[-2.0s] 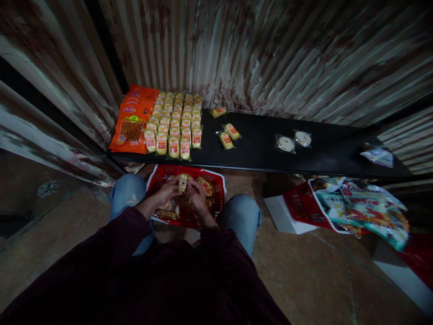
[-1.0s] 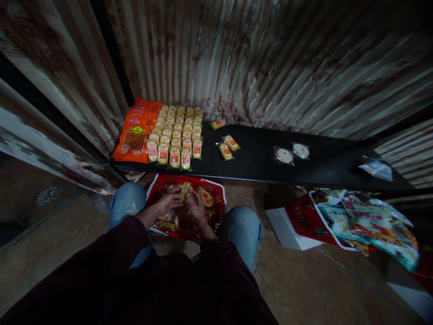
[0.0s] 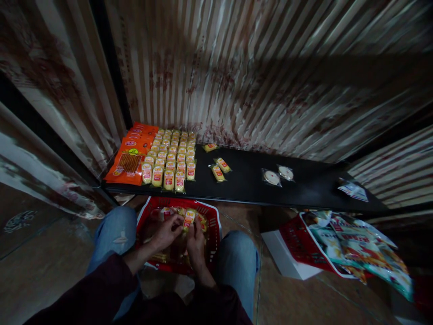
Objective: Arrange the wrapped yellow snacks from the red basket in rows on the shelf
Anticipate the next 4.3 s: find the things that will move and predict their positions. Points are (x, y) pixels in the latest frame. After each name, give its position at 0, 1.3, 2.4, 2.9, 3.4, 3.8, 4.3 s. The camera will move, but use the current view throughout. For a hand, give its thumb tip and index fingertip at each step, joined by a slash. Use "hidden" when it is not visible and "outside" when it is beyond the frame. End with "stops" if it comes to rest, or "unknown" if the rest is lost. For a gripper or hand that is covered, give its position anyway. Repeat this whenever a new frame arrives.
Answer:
wrapped yellow snack cake: (189, 218) (194, 177) (192, 178) stops
left hand: (182, 228)/(185, 223) (189, 197)/(194, 183) (181, 201)/(189, 190) (178, 197)/(188, 187) (182, 193)/(187, 180) stops
right hand: (193, 225)/(194, 217) (197, 183)/(198, 176) (195, 180)/(197, 173) stops

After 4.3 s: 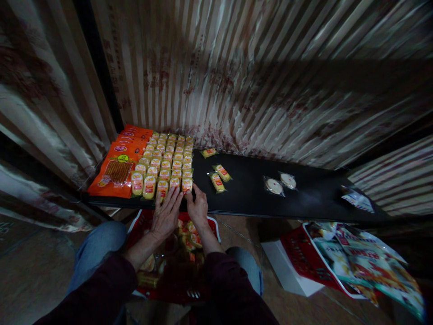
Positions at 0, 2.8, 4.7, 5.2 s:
wrapped yellow snack cake: hidden (157, 260) (177, 243) (178, 238)
left hand: (176, 207)/(183, 194) (169, 248)/(169, 251) (171, 243)/(173, 236) (175, 247)/(173, 240)
right hand: (190, 192)/(192, 183) (172, 253)/(169, 249) unknown

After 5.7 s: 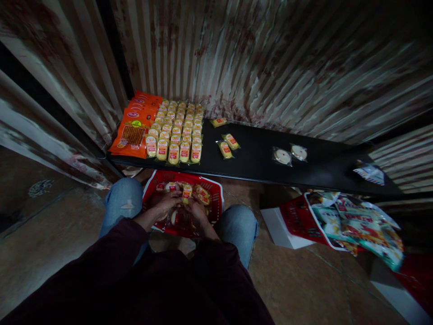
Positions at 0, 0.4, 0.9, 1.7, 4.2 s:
wrapped yellow snack cake: (187, 192) (184, 192) (183, 194) (182, 194) (205, 182)
left hand: (186, 199)/(184, 195) (183, 197)/(179, 194) (183, 193)/(184, 193) (179, 195)/(182, 194) (197, 191)/(204, 183)

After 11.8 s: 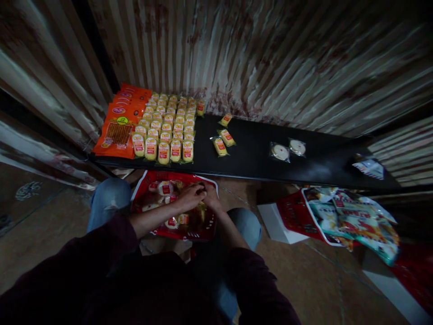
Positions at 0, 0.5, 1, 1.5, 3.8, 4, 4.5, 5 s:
left hand: (204, 193)/(207, 189) (193, 197)/(194, 193) (190, 194)/(191, 187) (188, 187)/(189, 179) (193, 190)/(196, 185) (191, 191)/(193, 187) (194, 191)/(196, 189) (196, 188)/(193, 186)
right hand: (199, 191)/(194, 186) (201, 198)/(201, 195) (197, 197)/(195, 196) (198, 191)/(196, 190) (197, 197)/(195, 190) (195, 197)/(195, 190) (199, 197)/(200, 193) (204, 192)/(201, 191)

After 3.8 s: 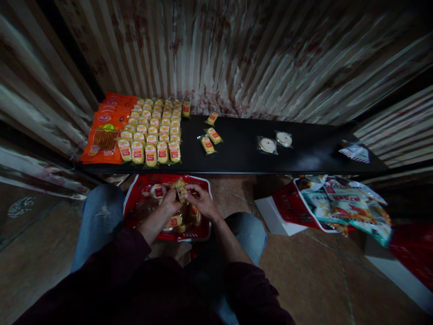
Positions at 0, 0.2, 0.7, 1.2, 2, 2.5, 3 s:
wrapped yellow snack cake: (181, 190) (182, 191) (187, 190) (188, 189) (196, 179) (200, 166) (202, 147)
left hand: (184, 190)/(187, 184) (183, 192)/(183, 186) (185, 191)/(187, 189) (187, 188)/(184, 186) (194, 187)/(194, 177) (195, 174)/(197, 169) (199, 154)/(202, 148)
right hand: (185, 196)/(184, 190) (185, 196)/(185, 190) (190, 196)/(191, 192) (194, 190)/(191, 190) (199, 184)/(198, 174) (200, 174)/(202, 163) (203, 154)/(203, 145)

